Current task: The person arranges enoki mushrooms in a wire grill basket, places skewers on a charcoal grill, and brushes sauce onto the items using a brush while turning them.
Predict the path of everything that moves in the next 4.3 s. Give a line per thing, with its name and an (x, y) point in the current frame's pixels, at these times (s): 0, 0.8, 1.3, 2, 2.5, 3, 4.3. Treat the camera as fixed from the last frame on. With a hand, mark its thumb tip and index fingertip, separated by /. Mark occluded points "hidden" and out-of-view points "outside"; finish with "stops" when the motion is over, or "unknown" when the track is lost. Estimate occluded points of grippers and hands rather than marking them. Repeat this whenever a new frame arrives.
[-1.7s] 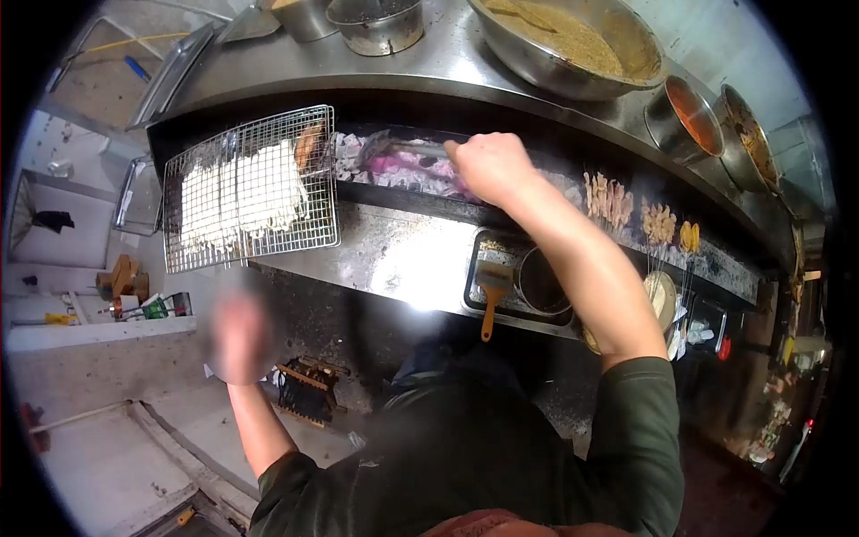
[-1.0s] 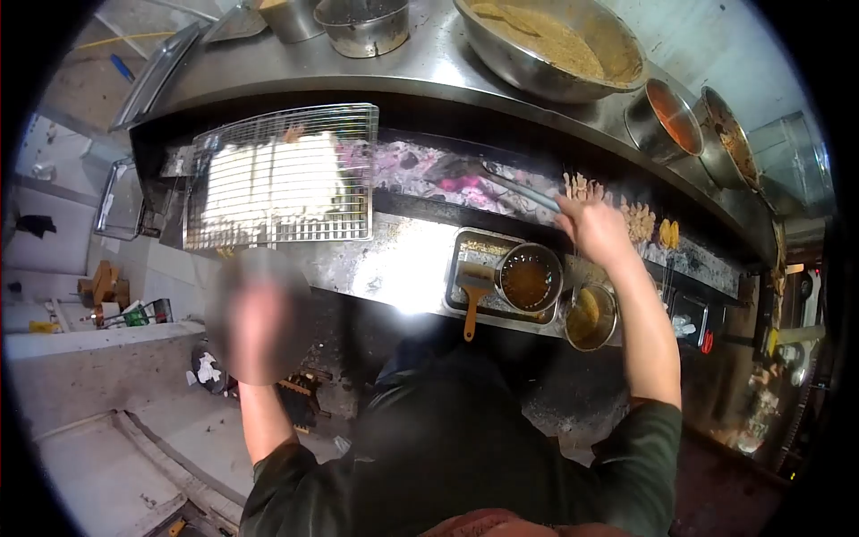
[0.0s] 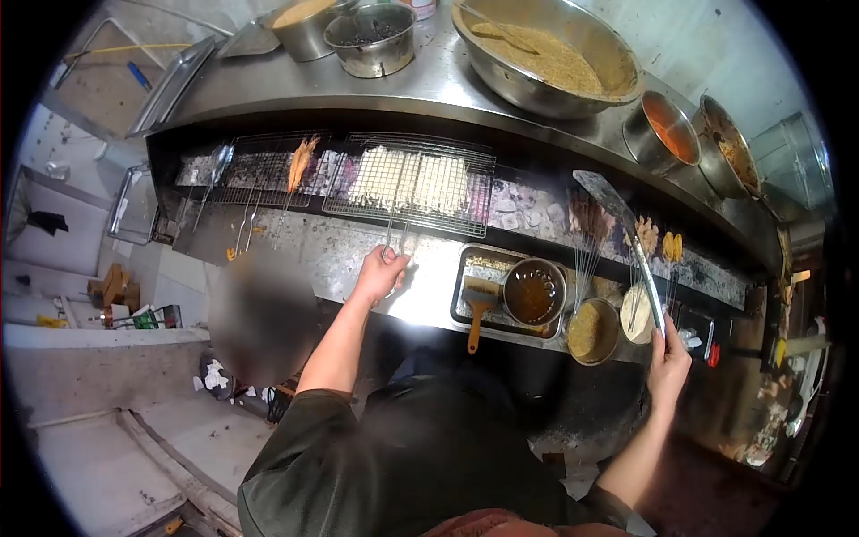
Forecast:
metal charcoal shovel: (634, 244) (685, 321) (728, 311) (724, 298) stops
left hand: (408, 257)/(393, 258) (384, 247)/(363, 237) (585, 295)/(558, 271) (582, 284)/(573, 279) (581, 277)/(590, 280) (585, 275)/(590, 284) (535, 307)/(527, 300)
right hand: (660, 331)/(668, 315) (673, 404)/(670, 394) (721, 340)/(716, 334) (735, 358)/(733, 355) (718, 364)/(728, 357) (632, 302)/(649, 290) (671, 303)/(689, 295)

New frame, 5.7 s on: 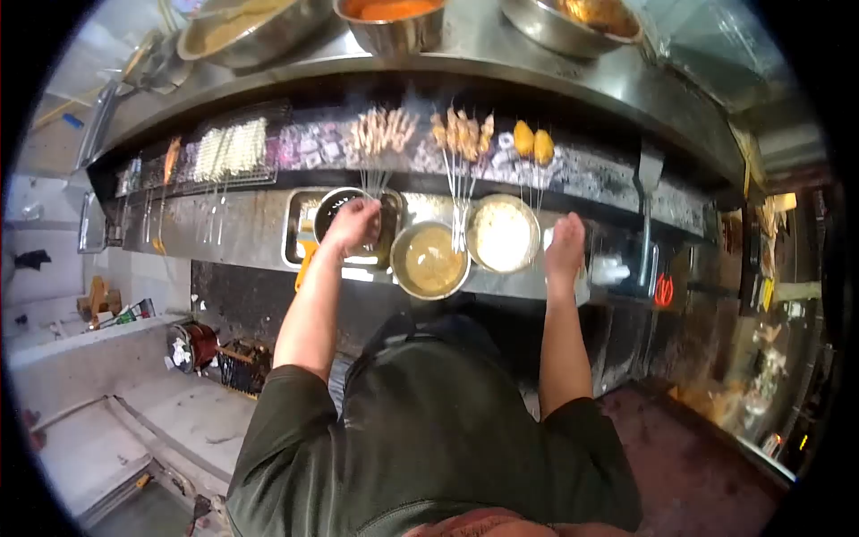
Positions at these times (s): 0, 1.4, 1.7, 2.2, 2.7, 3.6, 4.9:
left hand: (378, 203)/(379, 213) (368, 197)/(386, 207) (378, 209)/(386, 217) (370, 207)/(385, 214) (358, 210)/(366, 213) (298, 250)/(305, 254) (188, 273)/(192, 276)
right hand: (567, 226)/(569, 218) (556, 279)/(567, 260) (551, 282)/(556, 270) (544, 268)/(534, 272) (514, 236)/(549, 226) (521, 216)/(551, 211) (483, 224)/(478, 234)

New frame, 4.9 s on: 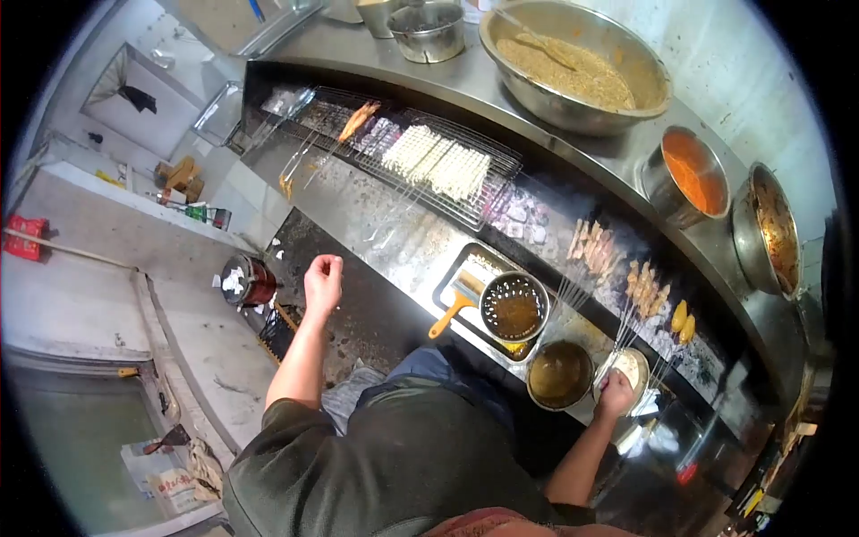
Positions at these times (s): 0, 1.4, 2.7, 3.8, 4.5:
left hand: (339, 257)/(339, 262) (322, 173)/(319, 168) (336, 175)/(342, 177) (340, 179)/(346, 181) (335, 172)/(334, 176)
right hand: (616, 369)/(608, 375) (367, 114)/(370, 122) (346, 108)/(350, 108) (358, 103)/(363, 104) (359, 102)/(364, 102)

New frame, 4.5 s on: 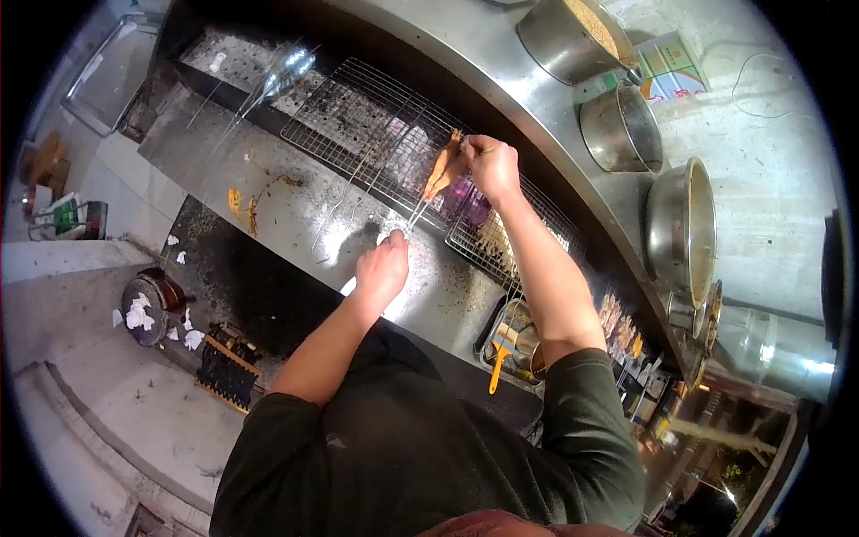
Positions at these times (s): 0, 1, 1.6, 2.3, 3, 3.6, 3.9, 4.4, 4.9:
gray raw shrimp skewers: (285, 74) (285, 74) (285, 74) (285, 74) (285, 74) (285, 74) (285, 73) (304, 84) (586, 327)
left hand: (406, 244)/(394, 243) (407, 246)/(402, 246) (404, 241)/(417, 247) (402, 238)/(413, 245) (403, 239)/(411, 245) (278, 201)/(274, 194) (233, 136)/(221, 126) (254, 193)/(255, 207) (542, 384)/(542, 393)
right hand: (468, 144)/(468, 142) (492, 153)/(492, 144) (464, 170)/(464, 165) (474, 145)/(474, 143) (484, 144)/(482, 142) (493, 145)/(497, 150) (475, 233)/(479, 217) (558, 390)/(556, 395) (547, 425)/(557, 416)

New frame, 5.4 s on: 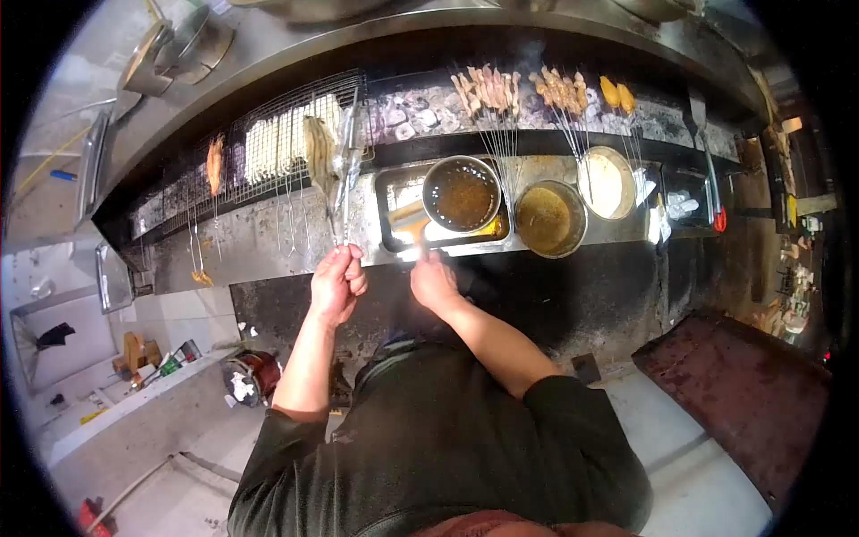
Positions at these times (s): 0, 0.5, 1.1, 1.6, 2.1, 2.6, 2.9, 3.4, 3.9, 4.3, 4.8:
gray raw shrimp skewers: (331, 150) (317, 157) (370, 150) (408, 108) stops
orange-handled basting brush: (416, 232) (466, 215) (466, 205) (472, 201) (473, 198) (473, 204) (465, 185) (418, 97) (403, 120) (403, 115) (403, 75)
left hand: (343, 246)/(356, 255) (332, 250)/(345, 259) (374, 240)/(387, 249) (412, 175)/(432, 179) (404, 167)/(424, 169) (413, 169)/(424, 173) stops
right hand: (418, 268)/(421, 242) (476, 244)/(478, 230) (491, 232)/(492, 223) (494, 233)/(501, 224) (496, 233)/(502, 224) (496, 238)/(502, 231) (493, 227)/(500, 214) (421, 101)/(429, 98) (406, 103)/(419, 107) (404, 96)/(417, 96) (402, 61)/(416, 62)

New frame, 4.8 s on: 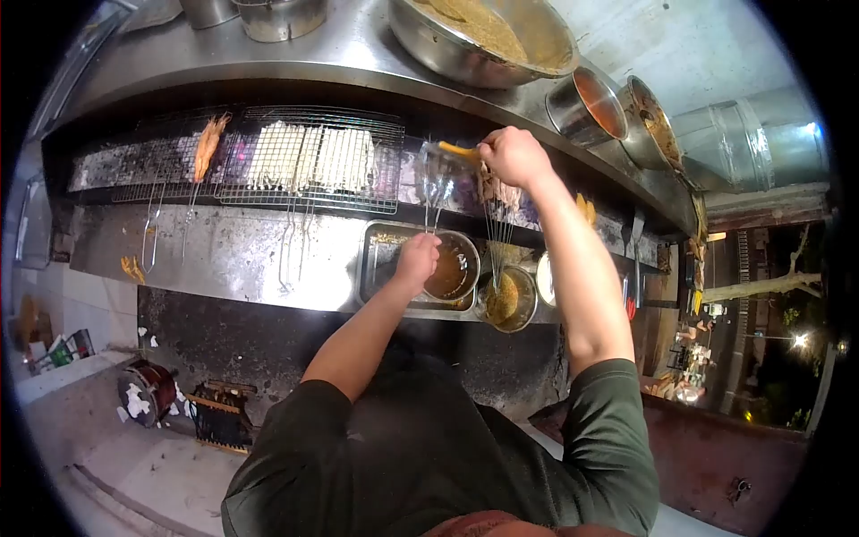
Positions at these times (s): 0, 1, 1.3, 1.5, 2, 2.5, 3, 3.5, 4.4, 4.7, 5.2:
orange-handled basting brush: (456, 150) (462, 157) (445, 161) (457, 139) (465, 155) (458, 173) (454, 170) (467, 189) (479, 148) (483, 140) (458, 133)
right hand: (483, 148)/(486, 151) (495, 158)/(494, 168) (479, 160)/(479, 167) (487, 146)/(484, 152) (496, 159)/(495, 167) (492, 172)/(490, 174) (484, 171)/(485, 175) (508, 187)/(506, 192) (501, 151)/(501, 158) (506, 145)/(506, 149) (484, 159)/(488, 156)

